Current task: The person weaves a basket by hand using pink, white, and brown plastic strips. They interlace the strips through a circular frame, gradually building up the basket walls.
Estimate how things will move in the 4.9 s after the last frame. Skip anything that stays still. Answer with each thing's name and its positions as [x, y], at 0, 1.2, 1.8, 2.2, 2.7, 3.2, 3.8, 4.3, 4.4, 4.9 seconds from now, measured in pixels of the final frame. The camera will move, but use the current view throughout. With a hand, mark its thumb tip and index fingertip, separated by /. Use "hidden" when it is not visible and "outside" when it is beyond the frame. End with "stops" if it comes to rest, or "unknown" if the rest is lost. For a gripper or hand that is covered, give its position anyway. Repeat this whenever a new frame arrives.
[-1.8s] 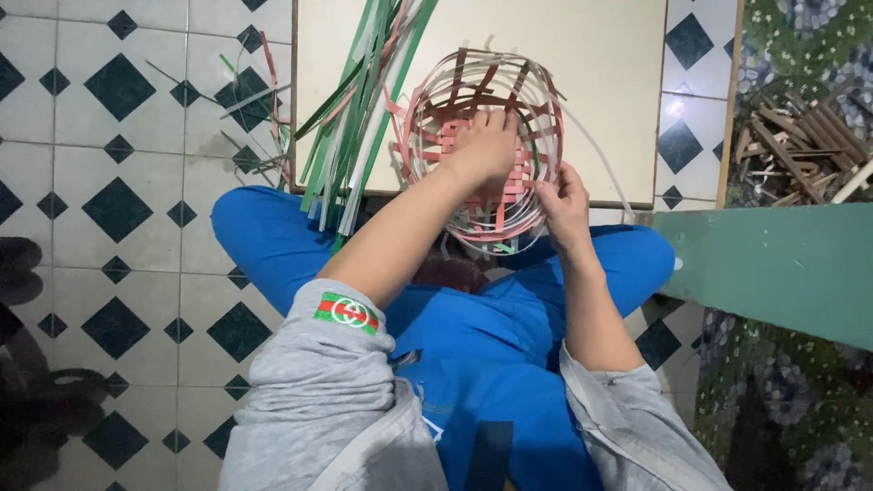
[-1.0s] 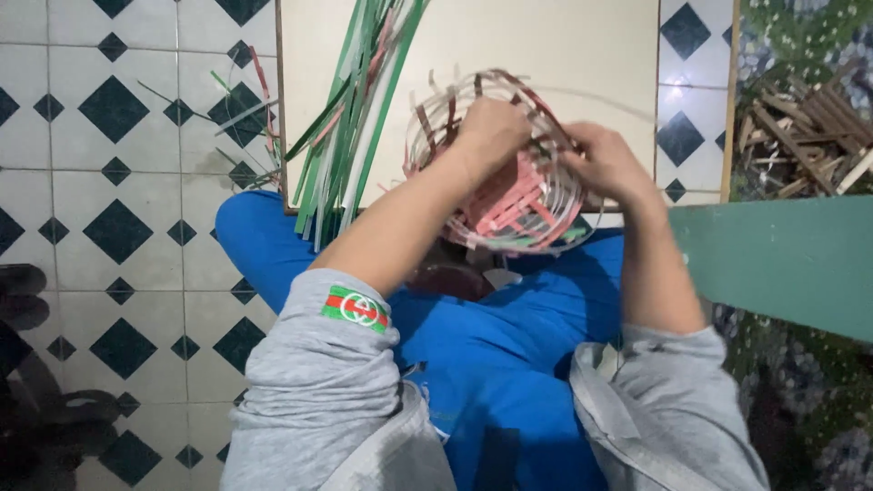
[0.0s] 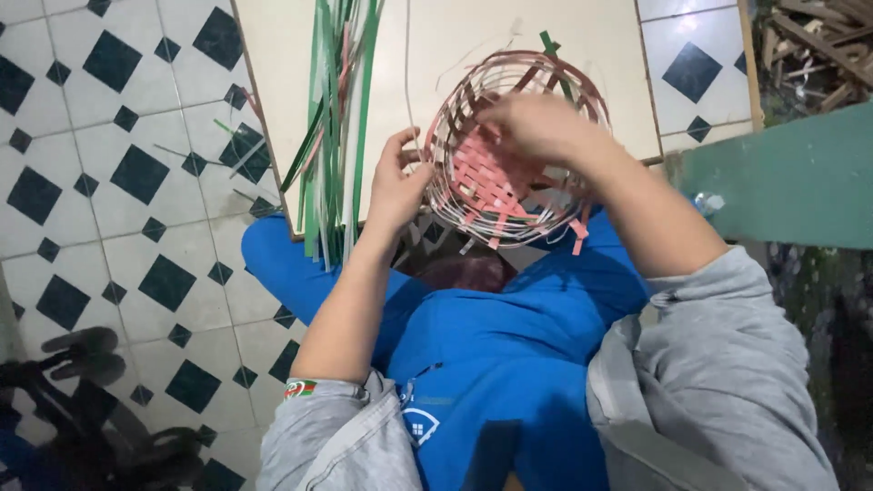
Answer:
pink and white woven plastic basket: [514, 150] [509, 153] [511, 152] [514, 159] [521, 168] [501, 171] [492, 143] stops
left hand: [429, 165]/[418, 130] [455, 181]/[405, 114] [439, 158]/[402, 117] [450, 153]/[417, 121] [471, 179]/[393, 117] [537, 253]/[538, 160] [485, 187]/[486, 155] [473, 168]/[495, 143] [475, 171]/[494, 141] [479, 171]/[497, 152]
right hand: [493, 146]/[496, 147] [451, 163]/[462, 151] [451, 158]/[456, 157] [455, 180]/[465, 183] [566, 87]/[568, 91] [533, 97]/[519, 54] [497, 78]/[478, 62] [467, 56]/[465, 46] [471, 58]/[467, 60] [459, 59]/[455, 52]

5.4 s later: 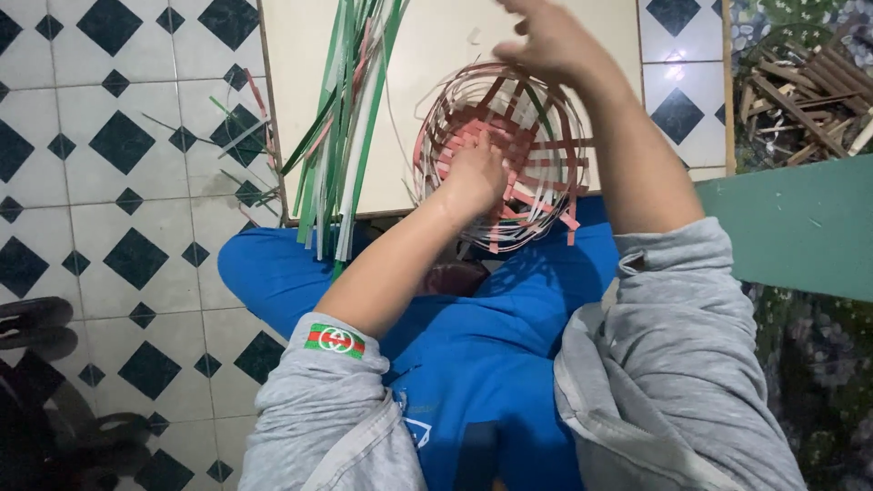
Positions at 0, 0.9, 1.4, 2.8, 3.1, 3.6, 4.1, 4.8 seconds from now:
pink and white woven plastic basket: [501, 157] [495, 156] [492, 147] [488, 145] [488, 145] [481, 140] [488, 153] [499, 164]
left hand: [489, 177]/[503, 165] [479, 192]/[505, 143] [493, 200]/[496, 146] [480, 156]/[485, 142] [489, 177]/[498, 142] [493, 170]/[502, 143] [490, 170]/[501, 152] [505, 170]/[510, 154]
right hand: [494, 51]/outside [540, 70]/[530, 36] [565, 119]/[563, 105] [566, 128]/[573, 124] [561, 165]/[564, 151] [546, 143]/[543, 144] [562, 150]/[567, 145] [524, 143]/[530, 144]

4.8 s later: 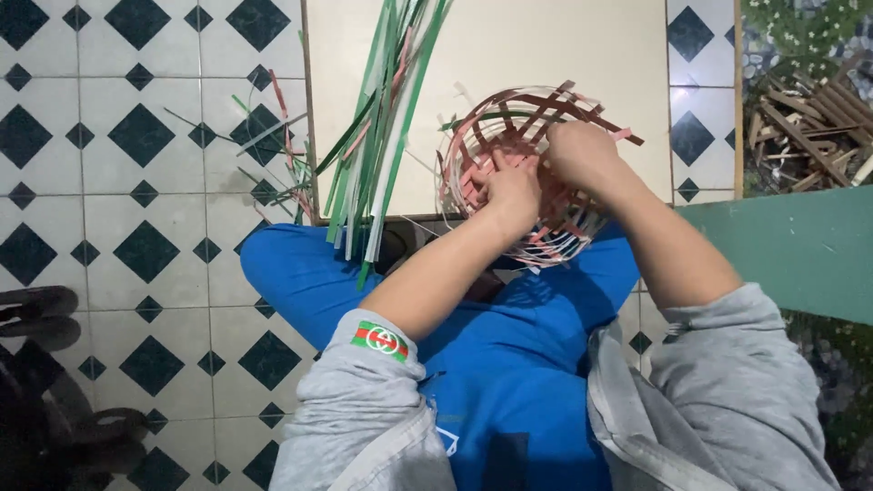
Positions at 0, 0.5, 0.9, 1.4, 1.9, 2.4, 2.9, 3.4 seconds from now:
left hand: [533, 181]/[537, 166] [533, 182]/[531, 165] [515, 188]/[527, 162] [522, 197]/[538, 157] [528, 203]/[541, 165] [528, 213]/[539, 164] [522, 206]/[530, 163] [515, 198]/[537, 157]
right hand: [556, 155]/[561, 157] [540, 148]/[547, 152] [561, 123]/[556, 130] [569, 163]/[577, 159] [593, 162]/[596, 173] [595, 163]/[586, 167] [595, 207]/[599, 207] [597, 211]/[583, 196]

